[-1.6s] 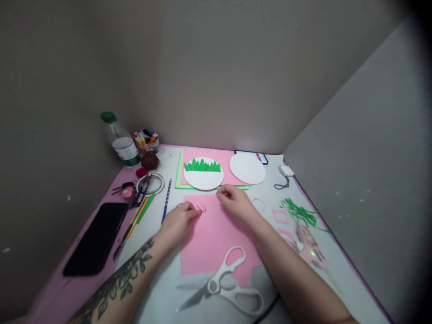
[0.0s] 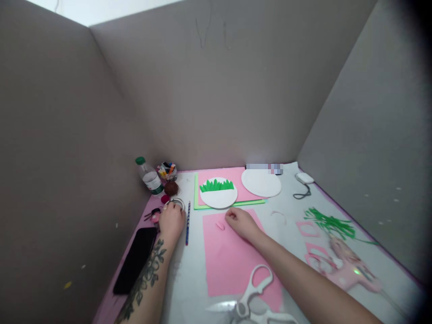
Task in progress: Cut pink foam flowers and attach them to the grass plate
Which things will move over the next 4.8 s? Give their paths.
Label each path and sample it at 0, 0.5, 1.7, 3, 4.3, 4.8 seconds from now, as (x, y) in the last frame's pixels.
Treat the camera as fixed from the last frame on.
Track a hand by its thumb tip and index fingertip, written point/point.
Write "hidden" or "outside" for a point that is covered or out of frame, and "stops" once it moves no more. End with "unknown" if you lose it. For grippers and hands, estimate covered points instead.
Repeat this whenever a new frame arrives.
white tape roll: (175, 205) (160, 191) (232, 215) (229, 214) (220, 208) (219, 209)
left hand: (183, 211)/(182, 212) (164, 195)/(166, 196) (217, 223)/(226, 226) (217, 221)/(224, 223) (226, 225)/(232, 223) (225, 224)/(229, 223)
right hand: (229, 218)/(228, 221) (229, 219)/(229, 222) (246, 203)/(236, 203) (244, 207)/(237, 208) (233, 207)/(233, 204) (235, 207)/(238, 209)

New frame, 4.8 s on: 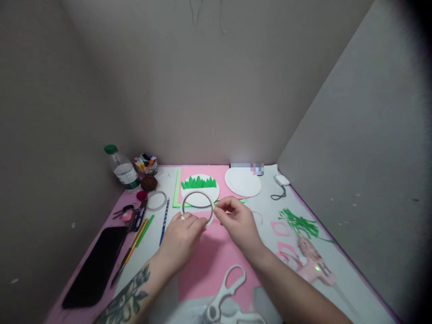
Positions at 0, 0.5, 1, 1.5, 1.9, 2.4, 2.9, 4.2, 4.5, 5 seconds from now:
white tape roll: (198, 210) (198, 213) (201, 214) (199, 211) (181, 199) (157, 220) stops
left hand: (203, 225)/(207, 224) (202, 222)/(198, 234) (199, 216)/(202, 225) (198, 218)/(201, 223) (177, 205)/(182, 211) (186, 225)/(190, 225) (192, 223)/(193, 224) (195, 218)/(198, 218) (195, 221)/(196, 219) (196, 222)/(196, 222)
right hand: (215, 208)/(217, 210) (214, 209)/(210, 209) (215, 209)/(209, 208) (216, 212)/(212, 217) (221, 214)/(220, 221) (209, 218)/(207, 216) (210, 214)/(210, 209) (211, 218)/(213, 220) (209, 220)/(212, 223) (209, 221)/(212, 222)

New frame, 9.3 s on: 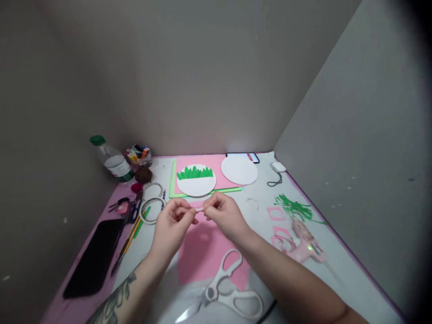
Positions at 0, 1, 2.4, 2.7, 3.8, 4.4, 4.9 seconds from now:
white-handled scissors: (212, 294) (212, 294) (212, 293) (210, 297) (206, 234) stops
small pink strip: (200, 211) (199, 210) (177, 224) (153, 205) (178, 209) stops
left hand: (197, 209)/(189, 209) (196, 211)/(192, 207) (166, 220)/(175, 223) (147, 209)/(153, 205) (177, 211)/(178, 216) stops
right hand: (206, 211)/(209, 211) (201, 209)/(207, 200) (250, 309)/(231, 273) (246, 300)/(233, 284) (213, 260)/(217, 250) (213, 255)/(219, 249) (214, 261)/(216, 254)

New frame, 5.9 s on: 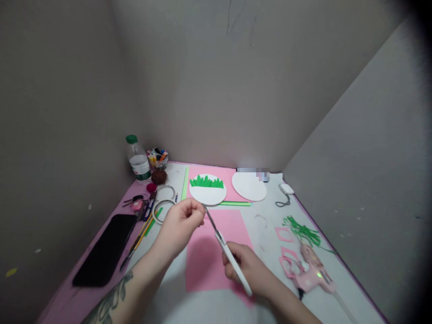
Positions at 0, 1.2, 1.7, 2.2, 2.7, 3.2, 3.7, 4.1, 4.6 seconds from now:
white-handled scissors: (221, 238) (208, 295) (210, 291) stops
small pink strip: (204, 210) (204, 218) (215, 229) (217, 225) (217, 222) (219, 224) (220, 225) (219, 225) (219, 221)
left hand: (203, 211)/(204, 216) (200, 215)/(206, 217) (213, 227)/(212, 225) (213, 224)/(212, 229) (211, 222)/(210, 227) (215, 225)/(218, 228) (216, 226)/(218, 230) (214, 225)/(216, 230) (215, 219)/(214, 226)
right hand: (232, 274)/(229, 268) (228, 290)/(220, 277) (223, 235)/(219, 229) (224, 226)/(226, 231) (223, 222)/(222, 218) (223, 225)/(218, 226) (225, 225)/(219, 229) (230, 221)/(226, 225) (246, 213)/(240, 212)

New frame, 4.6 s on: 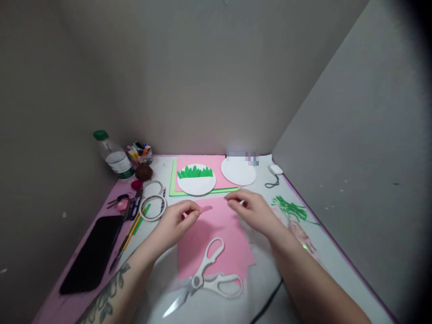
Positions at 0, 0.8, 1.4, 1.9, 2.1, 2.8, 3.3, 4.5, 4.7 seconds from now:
small pink strip: (203, 213) (207, 217) (209, 217) (206, 215) (206, 216) (206, 217) (205, 216) (195, 220) (197, 215)
left hand: (199, 211)/(199, 218) (200, 215)/(205, 210) (208, 217)/(206, 218) (203, 215)/(203, 209) (200, 215)/(201, 218) (200, 214)/(200, 216) (202, 215)/(201, 220) (191, 216)/(190, 219) (193, 212)/(194, 217)
right hand: (231, 201)/(226, 201) (213, 213)/(213, 216) (215, 213)/(210, 213) (213, 216)/(213, 222) (214, 217)/(213, 222) (215, 217)/(211, 222) (213, 216)/(209, 221) (206, 203)/(204, 208) (204, 207)/(201, 210)

